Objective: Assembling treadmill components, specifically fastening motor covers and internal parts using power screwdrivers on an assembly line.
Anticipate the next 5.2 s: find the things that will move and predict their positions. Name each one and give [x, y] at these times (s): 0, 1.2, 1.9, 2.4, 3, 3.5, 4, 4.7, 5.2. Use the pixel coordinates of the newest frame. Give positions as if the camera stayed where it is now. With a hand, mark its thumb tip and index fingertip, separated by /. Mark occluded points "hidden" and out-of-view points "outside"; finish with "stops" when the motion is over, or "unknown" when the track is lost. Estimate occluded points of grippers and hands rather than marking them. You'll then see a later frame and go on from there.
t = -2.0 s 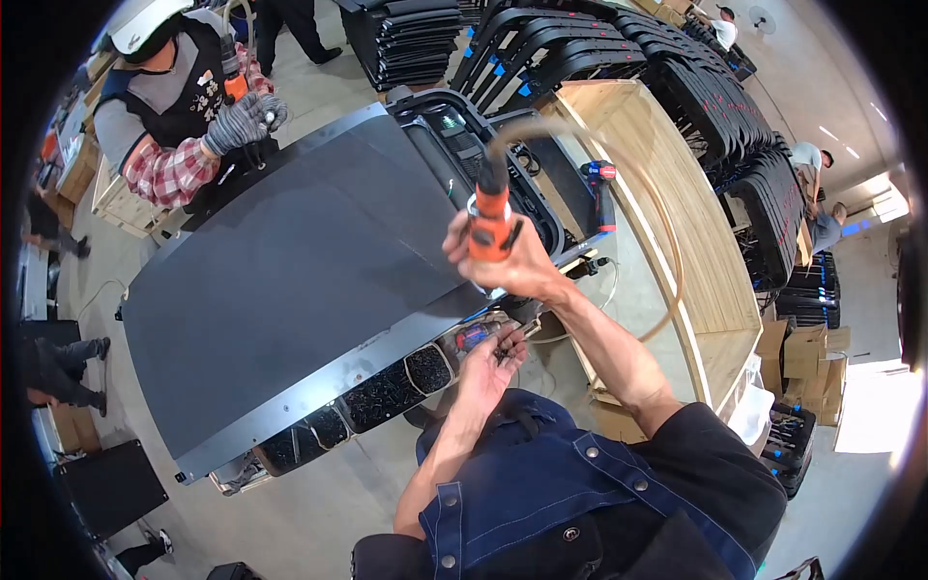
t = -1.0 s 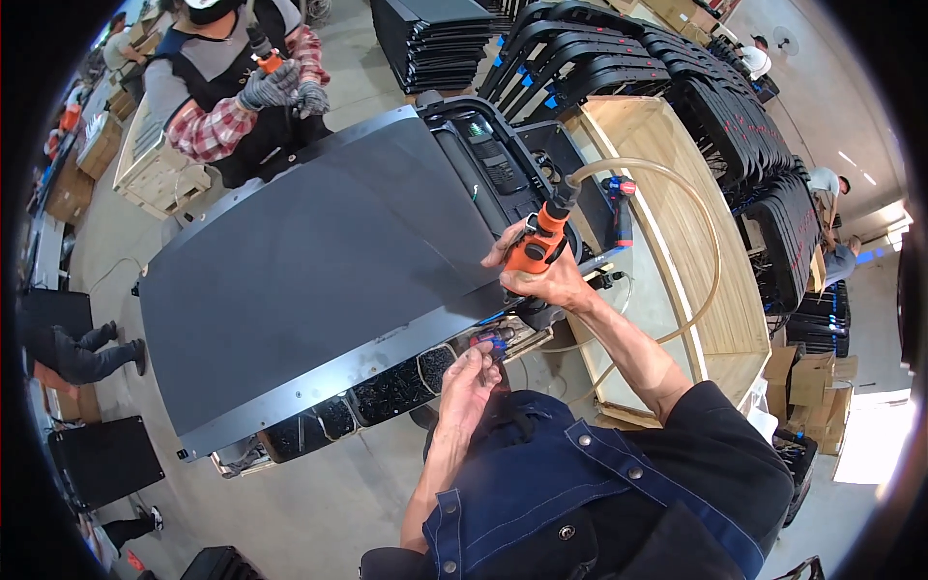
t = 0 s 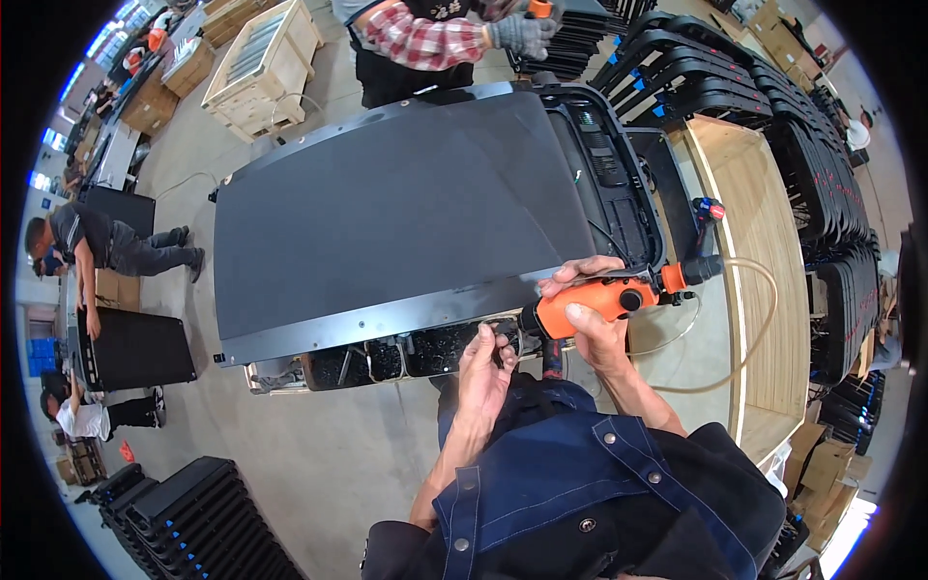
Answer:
orange pneumatic screwdriver: [597, 302] [472, 293] [533, 288] [496, 298] [368, 339] [293, 352] [282, 346] [281, 325] [279, 335]
handful of small black screws: [499, 352] [397, 358] [376, 331] [369, 340] [353, 368] [347, 362] [347, 363] [333, 394] [302, 394]
left hand: [480, 327]/[494, 327] [414, 359]/[412, 341] [396, 328]/[391, 314] [378, 340]/[379, 321] [340, 351]/[354, 351] [332, 340]/[345, 345] [337, 343]/[344, 353] [322, 383]/[339, 377] [283, 381]/[298, 374]
right hand: [570, 309]/[584, 264] [432, 314]/[441, 267] [497, 301]/[508, 261] [461, 313]/[471, 269] [349, 344]/[366, 302] [281, 359]/[288, 322] [276, 356]/[266, 328] [268, 353]/[254, 316] [262, 351]/[259, 312]

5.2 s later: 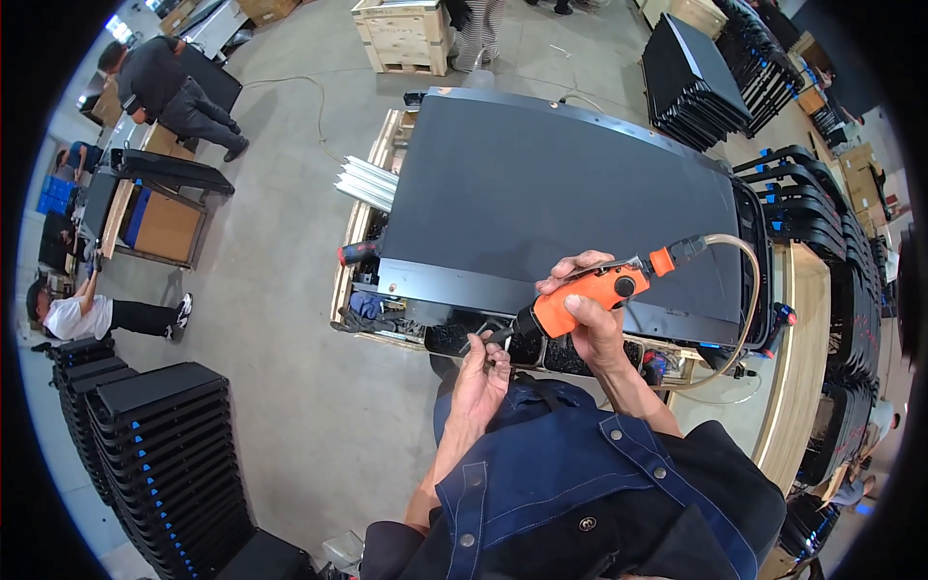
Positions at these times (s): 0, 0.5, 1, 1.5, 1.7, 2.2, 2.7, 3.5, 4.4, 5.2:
orange pneumatic screwdriver: [592, 296] [411, 271] [383, 269] [506, 323] [624, 378] [710, 420] [723, 378] [708, 372] stops
handful of small black screws: [487, 357] [419, 313] hidden hidden hidden hidden hidden hidden hidden hidden
silver roller with black pulley: hidden hidden hidden hidden hidden hidden hidden hidden [681, 491] [804, 406]
left hand: [467, 336]/[488, 333] [398, 285]/[416, 286] [419, 316]/[426, 332] [462, 351]/[474, 359] [506, 357]/[515, 364] [540, 347]/[535, 352] [515, 390]/[506, 388] [726, 403]/[720, 403] [764, 444]/[765, 439] [799, 423]/[813, 419]
right hand: [569, 304]/[580, 262] [382, 285]/[389, 246] [365, 288]/[358, 264] [472, 328]/[495, 285] [591, 376]/[622, 362] [702, 412]/[711, 414] [718, 377]/[725, 376] [748, 426]/[742, 416] [660, 483]/[656, 489] [796, 446]/[792, 431]

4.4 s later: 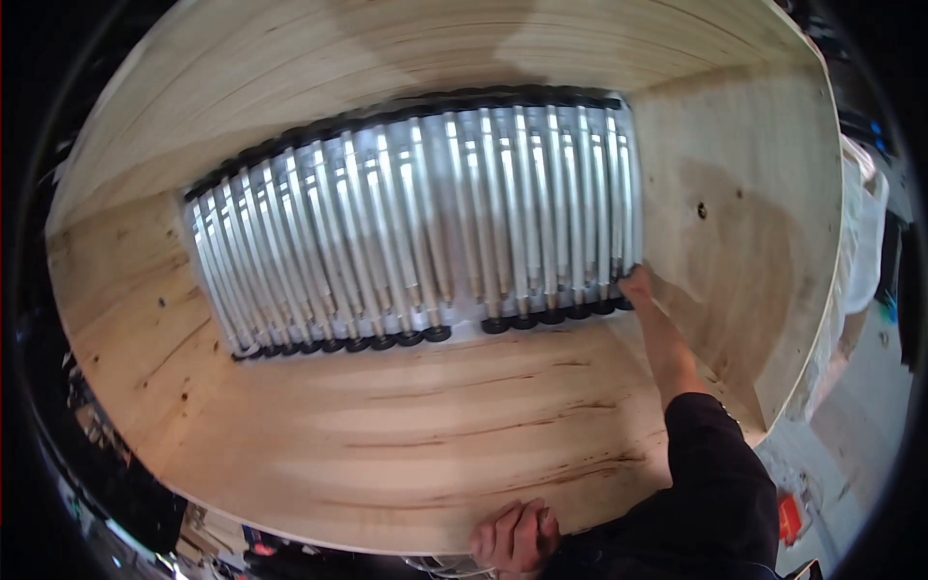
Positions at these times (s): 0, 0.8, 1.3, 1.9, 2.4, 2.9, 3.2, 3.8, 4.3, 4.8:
silver roller with black pulley: [631, 196] outside outside outside outside outside outside outside outside hidden
black rubber drive belt: hidden hidden hidden [241, 468] outside outside outside outside outside hidden
dark gray treadmill running belt: [364, 573] [364, 573] [364, 573] [364, 573] [364, 573] [364, 573] [364, 573] outside outside outside
left hand: [539, 503]/[522, 502] outside outside outside outside outside outside outside outside outside
right hand: [611, 283]/[621, 273] outside outside [241, 469]/[237, 463] outside outside outside outside/[238, 571] outside outside

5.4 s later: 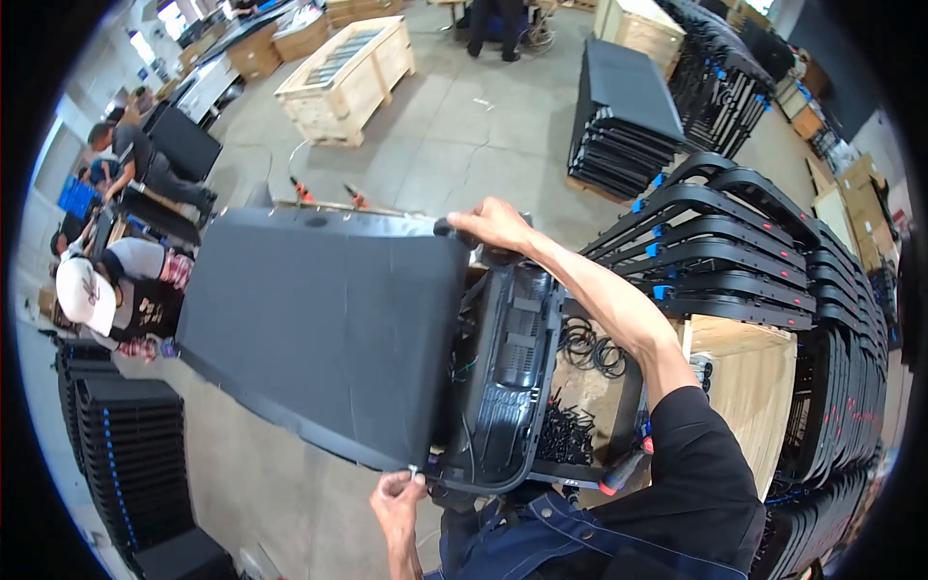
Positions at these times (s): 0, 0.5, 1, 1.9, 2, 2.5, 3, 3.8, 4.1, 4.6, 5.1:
blue and red cordless drill: [632, 454] [632, 454] [632, 454] [632, 454] [632, 454] [632, 454] [632, 454] [636, 494] [568, 531] [569, 519] [574, 505]
long black bolt: hidden hidden hidden [557, 443] [519, 468] [472, 462] [470, 462] [464, 462] [461, 462] [451, 466] [446, 465]
left hand: [420, 480]/[411, 478] [444, 491]/[437, 492] [443, 479]/[428, 477] [433, 473]/[457, 462] [443, 466]/[462, 462] [437, 458]/[452, 461] [444, 467]/[451, 457] [438, 464]/[440, 456] [435, 467]/[438, 460] [435, 463]/[437, 458] [428, 464]/[451, 459]
right hand: [454, 220]/[485, 237] [506, 235]/[516, 249] [545, 255]/[550, 252] [556, 448]/[554, 446] [525, 476]/[525, 468] [474, 480]/[478, 477] [467, 491]/[470, 475] [608, 491]/[628, 480] [540, 546]/[549, 528] [546, 536]/[555, 517] [554, 529]/[558, 508]

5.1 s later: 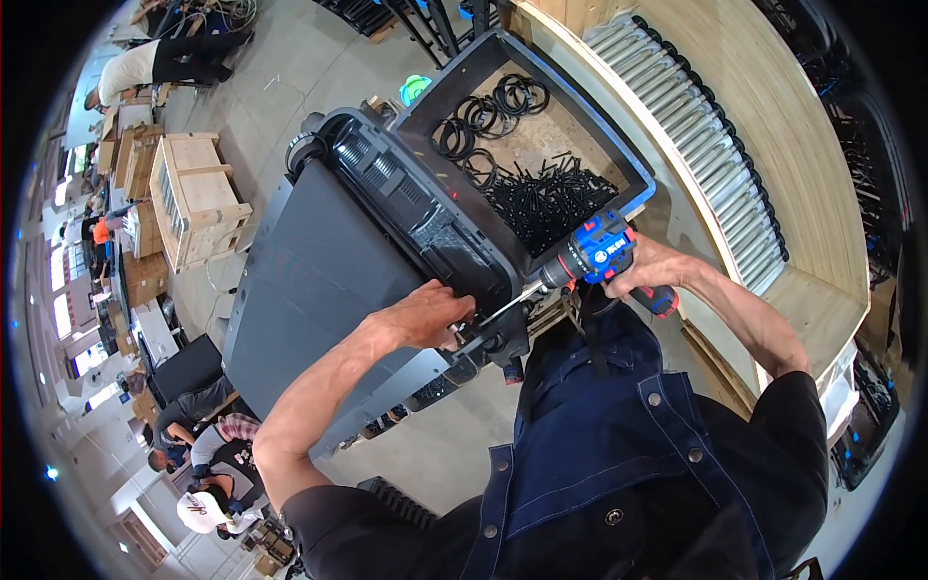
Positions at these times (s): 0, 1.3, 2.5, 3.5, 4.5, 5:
blue and red cordless drill: [600, 255] [630, 129] [621, 129] stops
bunch of black rubber belt rings: [452, 139] [452, 139] [449, 141] [478, 181] [491, 183] [487, 180]
left hand: [450, 347]/[465, 323] [384, 352]/[365, 345] [388, 362]/[371, 359] stops
right hand: [612, 295]/[597, 270] [625, 162]/[636, 140] [483, 162]/[475, 151] [512, 201]/[503, 197] [510, 208]/[507, 198] [491, 131]/[490, 128]

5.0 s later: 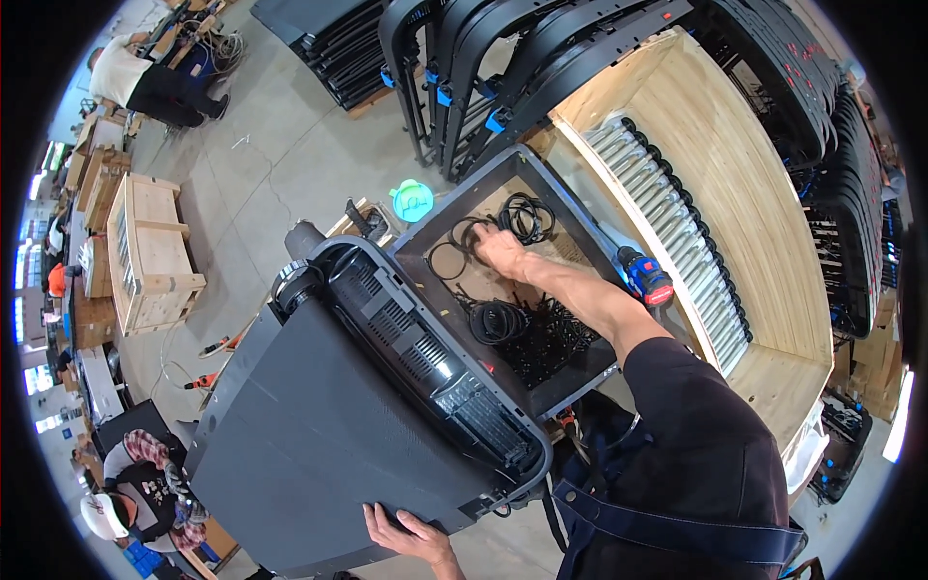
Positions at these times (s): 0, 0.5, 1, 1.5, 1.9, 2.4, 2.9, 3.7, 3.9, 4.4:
bunch of black rubber belt rings: [476, 236] [496, 319] [500, 325] [500, 325] [500, 325] [500, 325] [500, 325] [500, 325] [500, 325] hidden
bunch of black rubber belt rings: [526, 219] [526, 219] [526, 219] [526, 219] [519, 218] [517, 227] [523, 222] [516, 227] [507, 232] [484, 247]
black rubber belt ring: [448, 261] [448, 261] [448, 261] [449, 267] [459, 283] [459, 283] [459, 283] [459, 283] [459, 283] hidden
black rubber belt ring: hidden [489, 249] [478, 247] [452, 269] [460, 285] [460, 285] [460, 285] [460, 285] [460, 285] hidden
right hand: [487, 255]/[485, 251] [502, 356]/[506, 345] [485, 272]/[483, 263] [460, 290]/[452, 283] [503, 243]/[508, 217] [505, 238]/[507, 228] [498, 246]/[510, 230] [532, 234]/[540, 226] [519, 242]/[528, 235] [533, 296]/[529, 286]

